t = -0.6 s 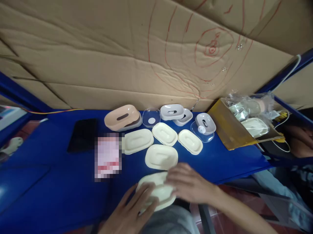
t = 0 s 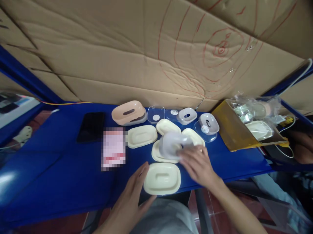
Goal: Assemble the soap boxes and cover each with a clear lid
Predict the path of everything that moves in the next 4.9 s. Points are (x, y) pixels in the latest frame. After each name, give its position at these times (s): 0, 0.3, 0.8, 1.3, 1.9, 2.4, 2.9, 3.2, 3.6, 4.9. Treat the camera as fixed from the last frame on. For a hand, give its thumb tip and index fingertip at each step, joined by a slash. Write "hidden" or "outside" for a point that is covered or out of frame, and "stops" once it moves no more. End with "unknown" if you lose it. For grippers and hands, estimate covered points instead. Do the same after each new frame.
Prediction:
grey slotted soap tray: (175, 146) (166, 181) (162, 181) (162, 180) (163, 184) (163, 180) (163, 178) (163, 178) (163, 177) (164, 181)
clear lid with sticker: (205, 131) (205, 131) (205, 131) (205, 131) (205, 131) (205, 131) (205, 131) (202, 128) (204, 136) (164, 178)
left hand: (149, 190)/(147, 167) (152, 195)/(154, 172) (153, 197)/(156, 175) (151, 197)/(157, 179) (149, 195)/(155, 192) (146, 191)/(154, 189) (150, 190)/(156, 184) (153, 192)/(156, 180) (150, 193)/(154, 175) (154, 194)/(156, 185)
right hand: (183, 159)/(177, 154) (175, 199)/(165, 194) (169, 199)/(161, 196) (175, 196)/(171, 184) (175, 198)/(171, 189) (171, 196)/(169, 185) (211, 143)/(210, 134) (205, 139)/(207, 130) (214, 150)/(213, 141) (178, 194)/(175, 179)

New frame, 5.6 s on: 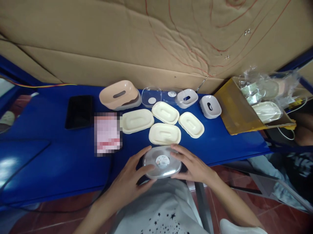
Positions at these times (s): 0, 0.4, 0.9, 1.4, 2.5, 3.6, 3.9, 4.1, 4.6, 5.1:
cream soap box base: (165, 134) (165, 134) (165, 134) (165, 134) (156, 157) (154, 157) (155, 157) (157, 159) (159, 162) (159, 172)
grey slotted soap tray: (162, 164) (164, 165) (184, 164) (217, 137) (218, 133) stops
grey slotted soap tray: (210, 106) (210, 106) (210, 106) (210, 106) (210, 106) (210, 106) (210, 106) (210, 106) (209, 104) (159, 159)
clear lid with sticker: (162, 161) (164, 163) (184, 163) (217, 136) (219, 133) stops
clear lid with sticker: (170, 96) (170, 96) (170, 96) (170, 96) (170, 96) (155, 156) (166, 141) (170, 135) stops
left hand: (151, 175)/(154, 168) (152, 175)/(160, 163) (152, 174)/(156, 154) (152, 170)/(159, 157) (147, 168)/(154, 164) (147, 169)/(148, 152) (146, 168)/(149, 152) (149, 171)/(153, 170) (149, 172)/(153, 172) (150, 175)/(152, 159)
right hand: (172, 179)/(169, 153) (174, 183)/(172, 157) (189, 180)/(192, 160) (211, 146)/(225, 133) (183, 108)/(180, 97) (160, 173)/(157, 154) (170, 155)/(170, 137) (175, 145)/(174, 129) (211, 105)/(212, 105) (173, 174)/(164, 168)

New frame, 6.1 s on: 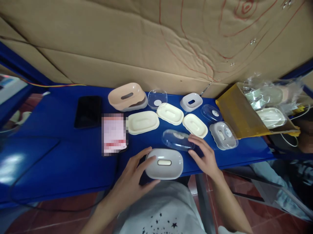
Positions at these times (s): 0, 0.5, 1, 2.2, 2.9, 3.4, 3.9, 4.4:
cream soap box base: (195, 125) (195, 125) (195, 125) (196, 126) (151, 146) (146, 144) stops
grey slotted soap tray: (164, 164) (163, 163) (162, 162) (217, 160) (221, 156) stops
grey slotted soap tray: (191, 102) (191, 102) (191, 102) (191, 102) (191, 102) (189, 126) (179, 148) (175, 167)
clear lid with sticker: (178, 140) (163, 159) (162, 160) (216, 158) (219, 154) stops
left hand: (154, 175)/(155, 157) (156, 173)/(153, 157) (156, 174)/(151, 162) (185, 144)/(198, 134) (154, 160)/(158, 155) (151, 157)/(156, 150) (153, 166)/(167, 157) (168, 179)/(172, 178)
right hand: (189, 151)/(187, 141) (174, 176)/(172, 171) (174, 176)/(169, 174) (210, 171)/(216, 164) (191, 119)/(190, 112) (188, 137)/(184, 131) (197, 160)/(187, 161) (197, 178)/(186, 179)

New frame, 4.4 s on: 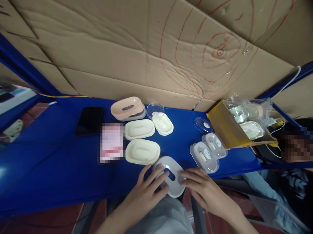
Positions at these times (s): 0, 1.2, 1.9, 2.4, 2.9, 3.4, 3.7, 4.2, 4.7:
cream soap box base: (142, 151) (153, 166) (156, 166) (156, 162) (155, 162) hidden hidden hidden hidden
grey slotted soap tray: (169, 175) (153, 167) (156, 166) (156, 162) (154, 164) (155, 162) (156, 162) (157, 160) (159, 159)
clear lid with sticker: (156, 111) (156, 111) (156, 111) (156, 111) (155, 153) (155, 160) (156, 160) (157, 158) (159, 158)
left hand: (162, 188)/(166, 188) (153, 183)/(155, 180) (145, 185)/(155, 179) (148, 178)/(154, 173) (147, 171)/(149, 162) (147, 175)/(149, 165) (148, 176)/(150, 167) (150, 175)/(153, 164) (150, 174)/(155, 163)
right hand: (190, 187)/(180, 188) (168, 179)/(165, 172) (168, 181)/(165, 173) (152, 115)/(152, 110) (172, 155)/(169, 147) (165, 173)/(170, 148) (166, 174)/(170, 149) (168, 172)/(167, 152) (167, 173)/(169, 153)

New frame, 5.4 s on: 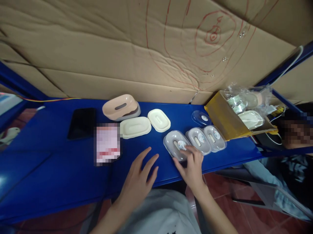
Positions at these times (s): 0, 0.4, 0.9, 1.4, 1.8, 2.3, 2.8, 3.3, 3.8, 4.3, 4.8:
cream soap box base: (135, 127) (136, 128) (147, 154) (148, 156) (151, 154) (153, 155) (154, 155) (156, 160) hidden hidden hidden
cream soap box base: (159, 120) (159, 120) (159, 120) (159, 120) (159, 120) (159, 120) (159, 120) (159, 120) (159, 120) (159, 120) (152, 135)
grey slotted soap tray: (177, 146) (182, 135) stops
peach slotted soap tray: (120, 107) (120, 107) (118, 107) (147, 129) (150, 156) (153, 155) (154, 156) (156, 161) (153, 162) (171, 156) (176, 143)
clear lid with sticker: (178, 145) (183, 134) stops
clear lid with sticker: (201, 118) (201, 118) (201, 118) (201, 118) (201, 118) (201, 118) (201, 117) (161, 155) (154, 160) (172, 156) (177, 142)
left hand: (154, 166)/(158, 155) (148, 147)/(147, 134) (146, 168)/(151, 158) (138, 170)/(142, 163) (144, 171)/(143, 156) (145, 170)/(145, 159) (145, 170)/(147, 159) (143, 173)/(143, 161) (144, 173)/(140, 154) (152, 150)/(163, 138) (150, 155)/(155, 146)
right hand: (176, 158)/(180, 151) (179, 146)/(184, 137) (136, 116)/(124, 111) (159, 140)/(151, 133) (162, 165)/(154, 159) (162, 168)/(155, 162) (196, 116)/(199, 111) (168, 168)/(159, 149) (158, 173)/(150, 157) (170, 167)/(173, 157) (174, 151)/(179, 143)

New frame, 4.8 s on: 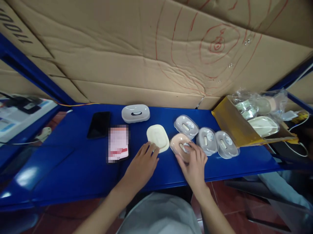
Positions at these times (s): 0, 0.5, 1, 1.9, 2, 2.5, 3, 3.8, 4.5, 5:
cream soap box base: (157, 138) (151, 163) (148, 168) (156, 166) (156, 166) (153, 168) hidden hidden hidden hidden
peach slotted soap tray: (181, 147) (183, 125) (180, 127) stops
grey slotted soap tray: (135, 113) (135, 113) (136, 114) (156, 167) (156, 166) (154, 168) (156, 170) (158, 167) (162, 140) (162, 140)
clear lid with sticker: (182, 146) (183, 125) (181, 126) stops
clear lid with sticker: hidden hidden hidden (134, 115) (134, 115) (151, 130) (155, 168) (158, 166) (162, 138) (162, 138)
left hand: (156, 157)/(160, 149) (157, 178)/(166, 173) (146, 180)/(153, 172) (150, 179)/(152, 171) (150, 179)/(152, 171) (146, 181)/(147, 166) (147, 179)/(143, 159) (148, 177)/(147, 159) (147, 175)/(151, 169) (137, 180)/(141, 173)
right hand: (179, 155)/(184, 147) (174, 136)/(163, 122) (145, 121)/(144, 121) (165, 166)/(155, 161) (158, 141)/(145, 135) (150, 142)/(148, 128) (162, 182)/(152, 168) (158, 183)/(156, 166) (165, 164)/(163, 162) (178, 166)/(170, 174)

